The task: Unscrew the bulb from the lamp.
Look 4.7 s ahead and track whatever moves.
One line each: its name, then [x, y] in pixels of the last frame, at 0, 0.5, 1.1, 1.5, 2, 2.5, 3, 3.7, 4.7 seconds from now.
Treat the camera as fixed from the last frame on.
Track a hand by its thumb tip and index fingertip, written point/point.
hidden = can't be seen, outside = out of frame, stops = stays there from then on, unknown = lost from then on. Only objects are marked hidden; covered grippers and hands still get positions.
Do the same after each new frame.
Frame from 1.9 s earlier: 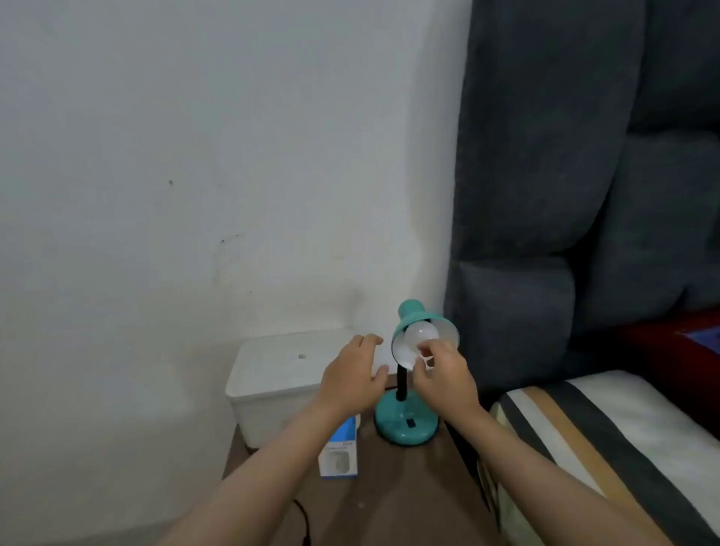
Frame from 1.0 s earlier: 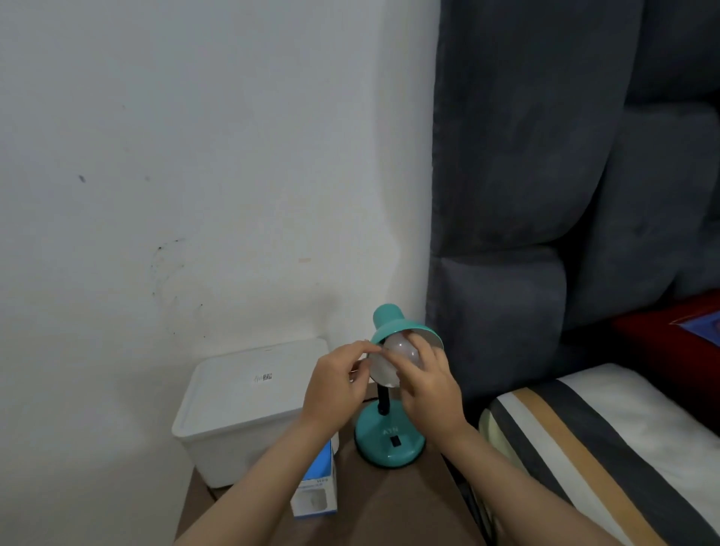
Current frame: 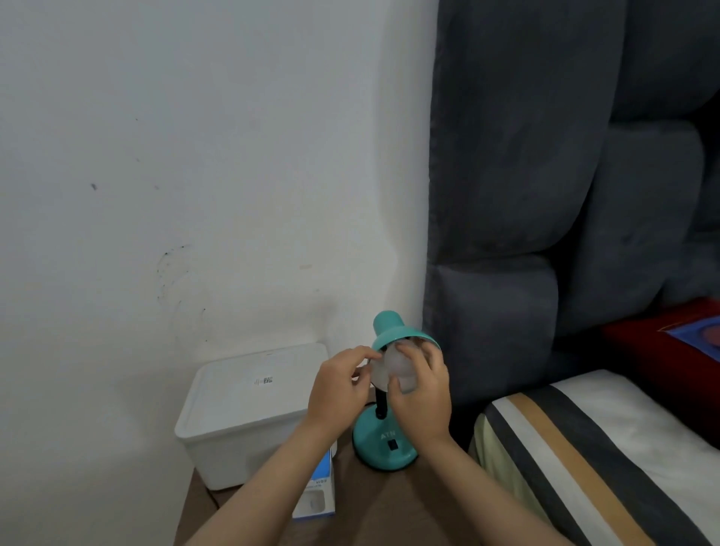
white light bulb: [398, 358] [399, 358] [397, 357] [397, 357] [401, 357] [398, 357] [404, 358] [403, 360] [413, 373]
right hand: [394, 375]/[399, 344] [392, 372]/[398, 342] [393, 374]/[405, 341] [389, 369]/[400, 337] [387, 368]/[409, 339] [386, 361]/[406, 338] [387, 362]/[414, 336] [401, 379]/[392, 341] [403, 395]/[412, 357]

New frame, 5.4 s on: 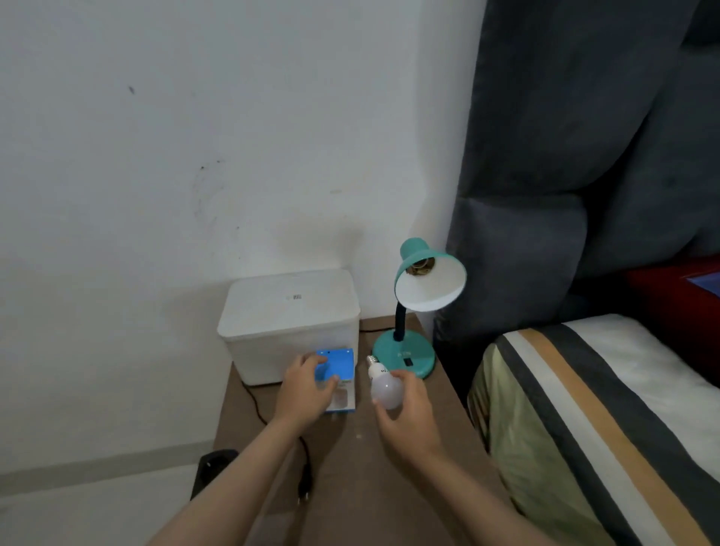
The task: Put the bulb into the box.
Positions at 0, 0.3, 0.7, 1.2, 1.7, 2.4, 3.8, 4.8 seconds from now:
white light bulb: [385, 386] [378, 389] [373, 386] [365, 389] stops
white light bulb: hidden hidden hidden hidden hidden [328, 382] [345, 349] [365, 375]
blue and white bulb carton: [336, 378] [334, 375] [333, 374] [332, 376] [333, 376] [328, 391] stops
left hand: [336, 376]/[327, 360] [330, 375]/[317, 357] [328, 379]/[318, 360] [326, 376]/[318, 361] [325, 383]/[320, 359] [327, 400]/[312, 353] [324, 399]/[311, 356] [324, 404]/[304, 364]
right hand: [374, 399]/[389, 373] [367, 394]/[385, 378] [355, 381]/[366, 363] [345, 380]/[350, 358] [348, 384]/[351, 358] [338, 396]/[339, 350] [347, 342]/[343, 322] [337, 364]/[340, 351]

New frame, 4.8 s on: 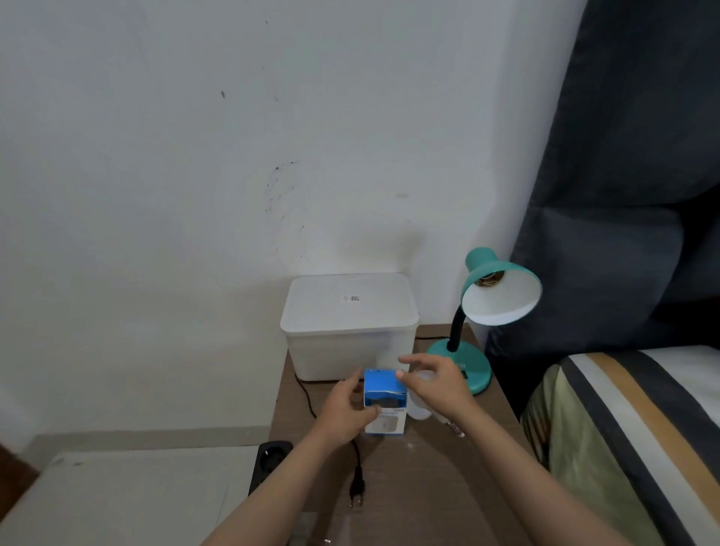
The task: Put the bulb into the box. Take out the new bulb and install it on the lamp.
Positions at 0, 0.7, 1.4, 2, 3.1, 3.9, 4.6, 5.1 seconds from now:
white light bulb: [425, 385] [421, 400] [432, 405] [542, 339] [502, 299] stops
blue and white bulb carton: [385, 401] [388, 405] [389, 396] [402, 409] stops
left hand: [380, 409]/[359, 366] [377, 406]/[369, 378] [387, 401]/[369, 372] [467, 335]/[460, 301] [463, 302]/[485, 282] stops
right hand: [397, 371]/[399, 357] [396, 401]/[402, 384] [417, 401]/[415, 376] [521, 332]/[537, 322] [480, 303]/[511, 286] [482, 309]/[517, 301] [490, 304]/[515, 288] [490, 316]/[515, 291]

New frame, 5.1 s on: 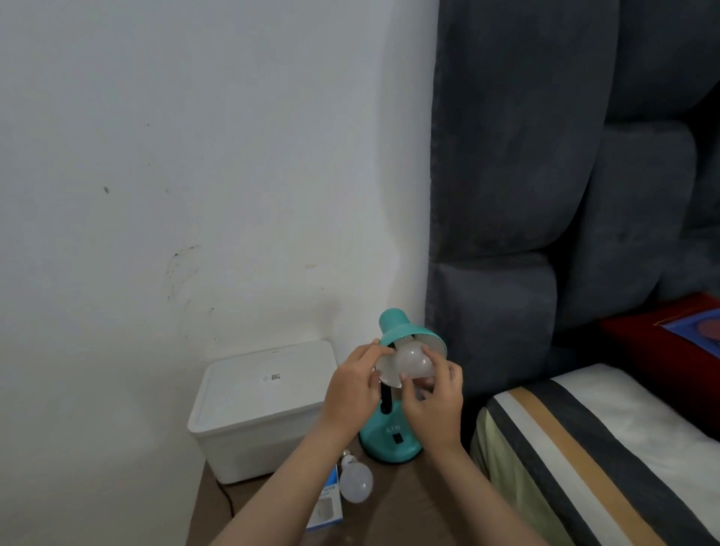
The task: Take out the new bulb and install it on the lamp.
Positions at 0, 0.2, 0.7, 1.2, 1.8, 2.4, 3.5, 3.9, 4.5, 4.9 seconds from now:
right hand: [402, 378]/[420, 349] [397, 371]/[422, 348] [398, 365]/[425, 354] [396, 367]/[423, 358] [396, 373]/[421, 355] [398, 360]/[427, 352] [392, 376]/[426, 347] [397, 372]/[425, 351] [401, 378]/[417, 347] [400, 377]/[425, 353]

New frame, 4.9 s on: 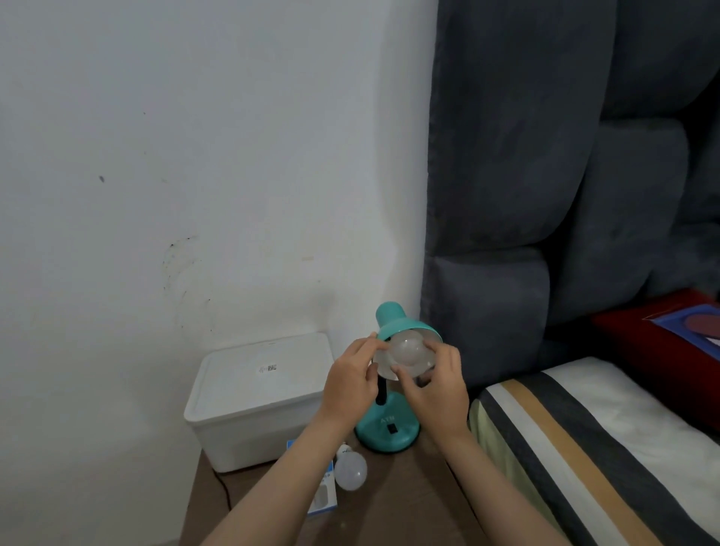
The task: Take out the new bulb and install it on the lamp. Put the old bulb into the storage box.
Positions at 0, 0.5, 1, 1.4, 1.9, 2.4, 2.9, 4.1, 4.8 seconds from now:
white storage box lid: [261, 374] [261, 374] [261, 374] [261, 374] [261, 374] [261, 374] [266, 373] [369, 530] outside
left hand: [372, 364]/[387, 345] [372, 364]/[388, 344] [371, 364]/[388, 345] [372, 364]/[387, 344] [375, 364]/[388, 343] [292, 410]/[286, 388] [240, 405]/[201, 389] outside outside
right hand: [396, 367]/[420, 344] [398, 373]/[416, 342] [398, 368]/[413, 337] [394, 366]/[412, 336] [397, 359]/[413, 335] [336, 402]/[333, 389] [287, 402]/[324, 354] outside/[443, 525] outside

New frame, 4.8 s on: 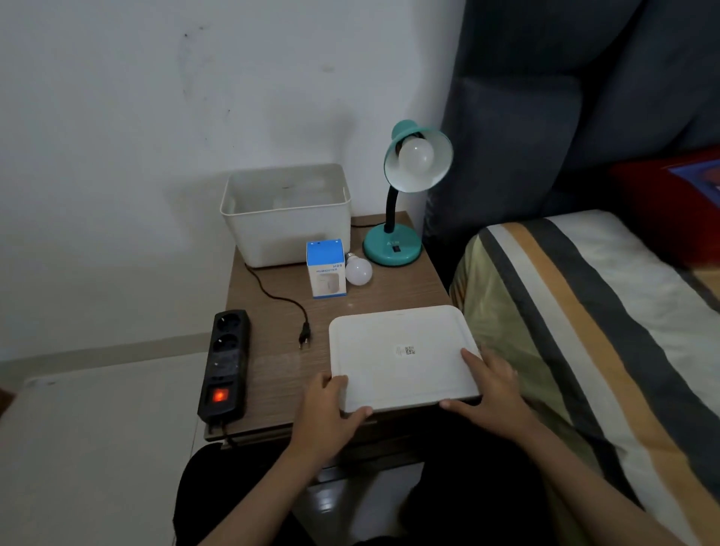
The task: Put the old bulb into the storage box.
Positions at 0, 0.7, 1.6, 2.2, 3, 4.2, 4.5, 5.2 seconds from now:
white light bulb: [358, 269] [356, 268] [310, 174] [300, 186] [299, 182] [299, 182] hidden hidden
white storage box lid: [405, 356] [405, 368] [405, 368] [407, 369] [410, 370] [302, 252] [305, 202] [306, 208]
left hand: [371, 404]/[347, 375] [276, 242]/[257, 228] [268, 205]/[221, 198] [270, 206]/[222, 198] [336, 338]/[322, 327] [240, 270]/[225, 256] [255, 194]/[240, 187] [268, 206]/[244, 191]
right hand: [442, 400]/[463, 347] [359, 278]/[358, 250] [300, 187]/[309, 160] [300, 193]/[306, 169] [434, 351]/[444, 327] [325, 247]/[351, 225] [314, 190]/[340, 186] [313, 195]/[339, 186]

